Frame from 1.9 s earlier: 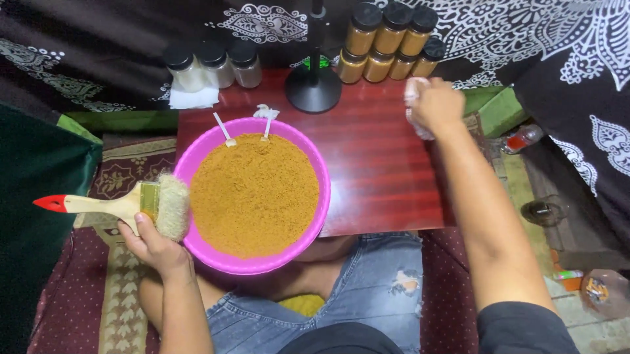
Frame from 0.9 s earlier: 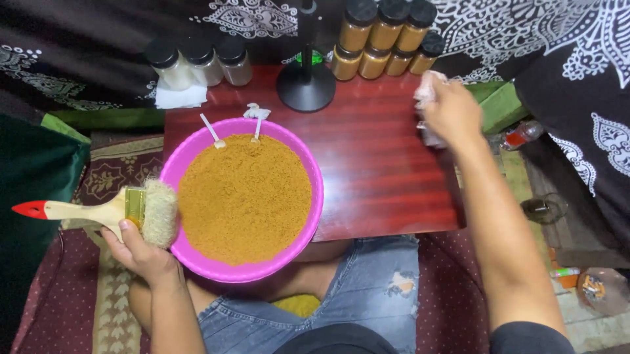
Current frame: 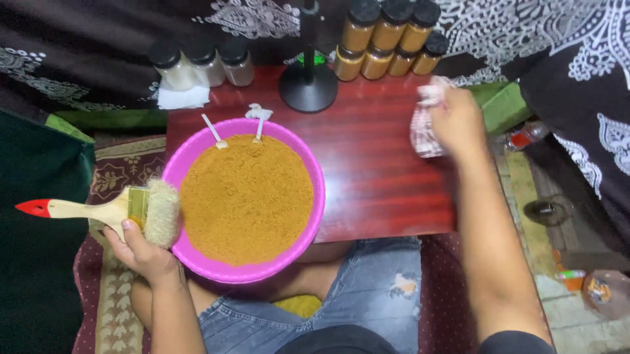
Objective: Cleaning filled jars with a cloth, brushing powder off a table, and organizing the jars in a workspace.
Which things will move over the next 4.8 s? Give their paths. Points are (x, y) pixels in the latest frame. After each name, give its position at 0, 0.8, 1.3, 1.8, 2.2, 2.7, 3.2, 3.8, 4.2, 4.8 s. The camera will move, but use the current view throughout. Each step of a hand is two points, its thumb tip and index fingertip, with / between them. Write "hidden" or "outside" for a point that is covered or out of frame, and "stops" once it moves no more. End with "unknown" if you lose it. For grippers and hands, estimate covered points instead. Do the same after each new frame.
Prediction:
wide paintbrush with red-tipped handle: (120, 211) (117, 209) (120, 204) (152, 195) (242, 157) (329, 141) (222, 196) (224, 207) stops
red and white checked cloth: (429, 120) (326, 198) (508, 179) (320, 192) (411, 182) (468, 181) (454, 194) (297, 194) stops
pink basin of yellow powder: (244, 200) (244, 200) (244, 200) (245, 194) (337, 168) (402, 163) (395, 162) stops
empty clear jar with black lid: (237, 63) (237, 63) (237, 63) (237, 63) (237, 63) (237, 63) (237, 63) (237, 63) (237, 64) (305, 67)
left hand: (128, 226)/(113, 205) (125, 225)/(108, 204) (128, 221)/(108, 213) (155, 202)/(145, 196) (248, 166)/(241, 159) (328, 152)/(324, 152) (237, 209)/(213, 208) (196, 157)/(195, 158) (191, 75)/(161, 39) (220, 74)/(198, 31)
right hand: (438, 109)/(437, 85) (325, 214)/(330, 185) (517, 179)/(525, 166) (321, 191)/(320, 156) (416, 179)/(416, 145) (475, 178)/(478, 152) (467, 196)/(479, 151) (296, 181)/(287, 164) (240, 67)/(233, 36) (308, 73)/(313, 41)

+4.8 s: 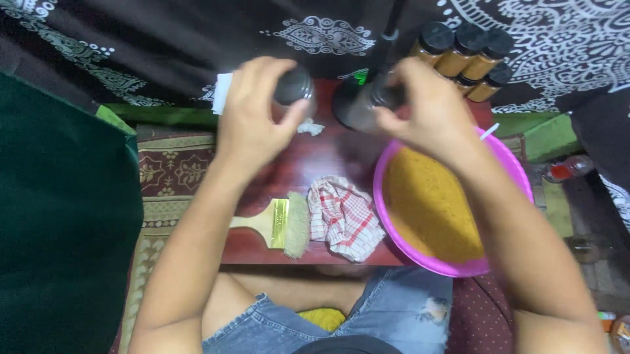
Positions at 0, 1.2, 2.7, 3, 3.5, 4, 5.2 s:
empty clear jar with black lid: (244, 84) (244, 84) (497, 108) (489, 112) stops
empty clear jar with black lid: (294, 93) (468, 116) stops
empty clear jar with black lid: (379, 102) (454, 109) stops
folded white paper napkin: (222, 93) (222, 93) (239, 100) (238, 101) (263, 97) (378, 119) (395, 102)
left hand: (300, 106)/(290, 65) (397, 117)/(389, 108) (220, 97)/(207, 98) (221, 103)/(214, 97) (247, 99)/(245, 94) (353, 119)/(356, 91) (275, 149)/(278, 139)
right hand: (385, 111)/(398, 81) (479, 109)/(491, 96) (494, 120)/(518, 86) (495, 122)/(526, 86) (479, 103)/(484, 68) (405, 111)/(398, 99) (404, 88)/(415, 85)

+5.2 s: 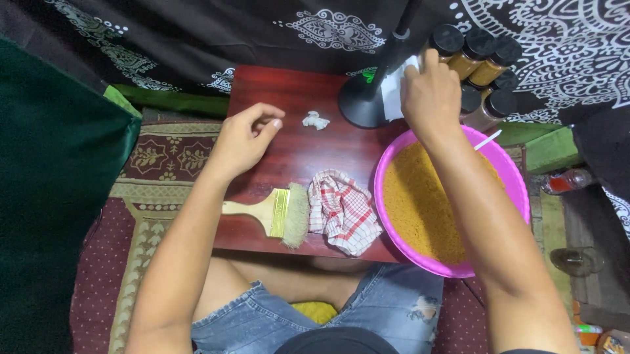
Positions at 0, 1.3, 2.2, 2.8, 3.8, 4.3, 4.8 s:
wide paintbrush with red-tipped handle: (268, 211) (268, 211) (269, 198) (347, 229) (186, 223) (333, 183) (226, 127)
red and white checked cloth: (343, 211) (326, 198) (443, 199) (443, 221) (436, 226) (436, 226) (429, 225)
folded white paper napkin: (397, 90) (385, 96) stops
left hand: (277, 127)/(280, 118) (198, 198)/(180, 187) (238, 188)/(229, 169) (353, 226)/(342, 219) (193, 218)/(188, 216) (337, 175)/(330, 174) (231, 118)/(226, 119)
right hand: (405, 77)/(416, 74) (326, 237)/(318, 198) (454, 203)/(463, 175) (462, 220)/(467, 195) (445, 232)/(450, 207) (445, 233)/(450, 207) (439, 232)/(444, 208)

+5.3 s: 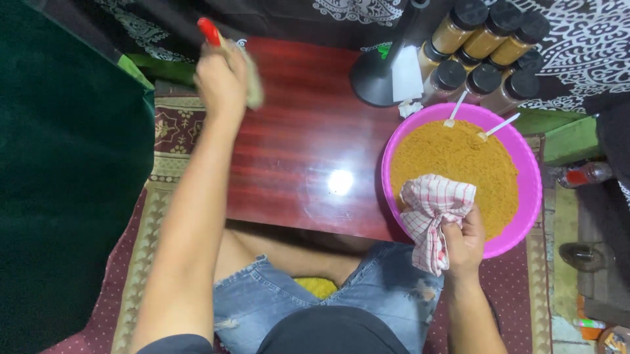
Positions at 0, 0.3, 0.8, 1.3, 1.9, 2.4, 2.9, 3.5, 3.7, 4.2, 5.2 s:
wide paintbrush with red-tipped handle: (236, 64) (321, 54) (322, 44) (277, 41) (327, 46) (243, 52) (341, 65) (242, 37) (320, 52) (269, 45) (349, 53)
left hand: (229, 44)/(224, 52) (329, 43)/(323, 45) (330, 30)/(323, 32) (282, 27)/(270, 38) (330, 58)/(338, 41) (258, 55)/(261, 46) (349, 74)/(358, 55) (243, 46)/(246, 28) (329, 41)/(323, 45) (269, 34)/(267, 39) (348, 57)/(362, 46)

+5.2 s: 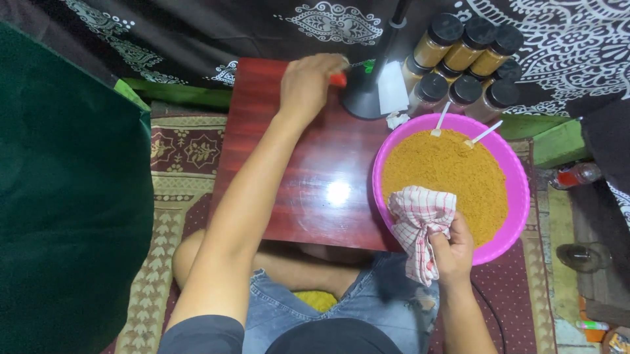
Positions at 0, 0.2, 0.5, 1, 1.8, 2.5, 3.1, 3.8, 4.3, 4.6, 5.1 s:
wide paintbrush with red-tipped handle: (331, 71) (325, 80) (315, 114) (343, 92) (263, 97) (237, 52) (232, 68) (280, 184) (257, 161) (178, 152) (139, 176)
left hand: (331, 75)/(344, 63) (336, 82)/(343, 78) (322, 127)/(331, 124) (344, 107)/(335, 99) (269, 82)/(262, 88) (237, 35)/(231, 42) (236, 53)/(225, 69) (279, 181)/(277, 191) (256, 154)/(251, 158) (175, 142)/(175, 145) (149, 184)/(138, 172)

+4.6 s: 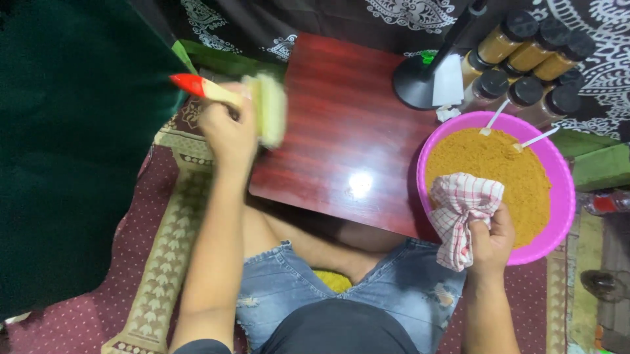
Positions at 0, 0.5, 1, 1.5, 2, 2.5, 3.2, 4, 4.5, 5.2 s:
wide paintbrush with red-tipped handle: (244, 103) (208, 118) (364, 181) (390, 190) (393, 168) (382, 191) (393, 182) (590, 69) (452, 139) (448, 141)
red and white checked cloth: (464, 214) (463, 211) (469, 215) (469, 211) (393, 207) (297, 163) (306, 162) (330, 148) (331, 151) (397, 189)
left hand: (245, 92)/(243, 95) (215, 128)/(208, 113) (366, 181)/(376, 172) (391, 191)/(412, 192) (387, 219)/(379, 162) (305, 162)/(278, 125) (299, 174)/(303, 147) (340, 194)/(338, 151) (336, 181)/(341, 151) (399, 218)/(412, 194)
right hand: (471, 218)/(476, 202) (476, 219)/(477, 196) (479, 219)/(482, 202) (479, 216)/(487, 198) (395, 214)/(403, 188) (374, 218)/(358, 207) (386, 187)/(391, 170) (602, 69)/(629, 46) (436, 149)/(439, 149) (438, 144)/(436, 145)

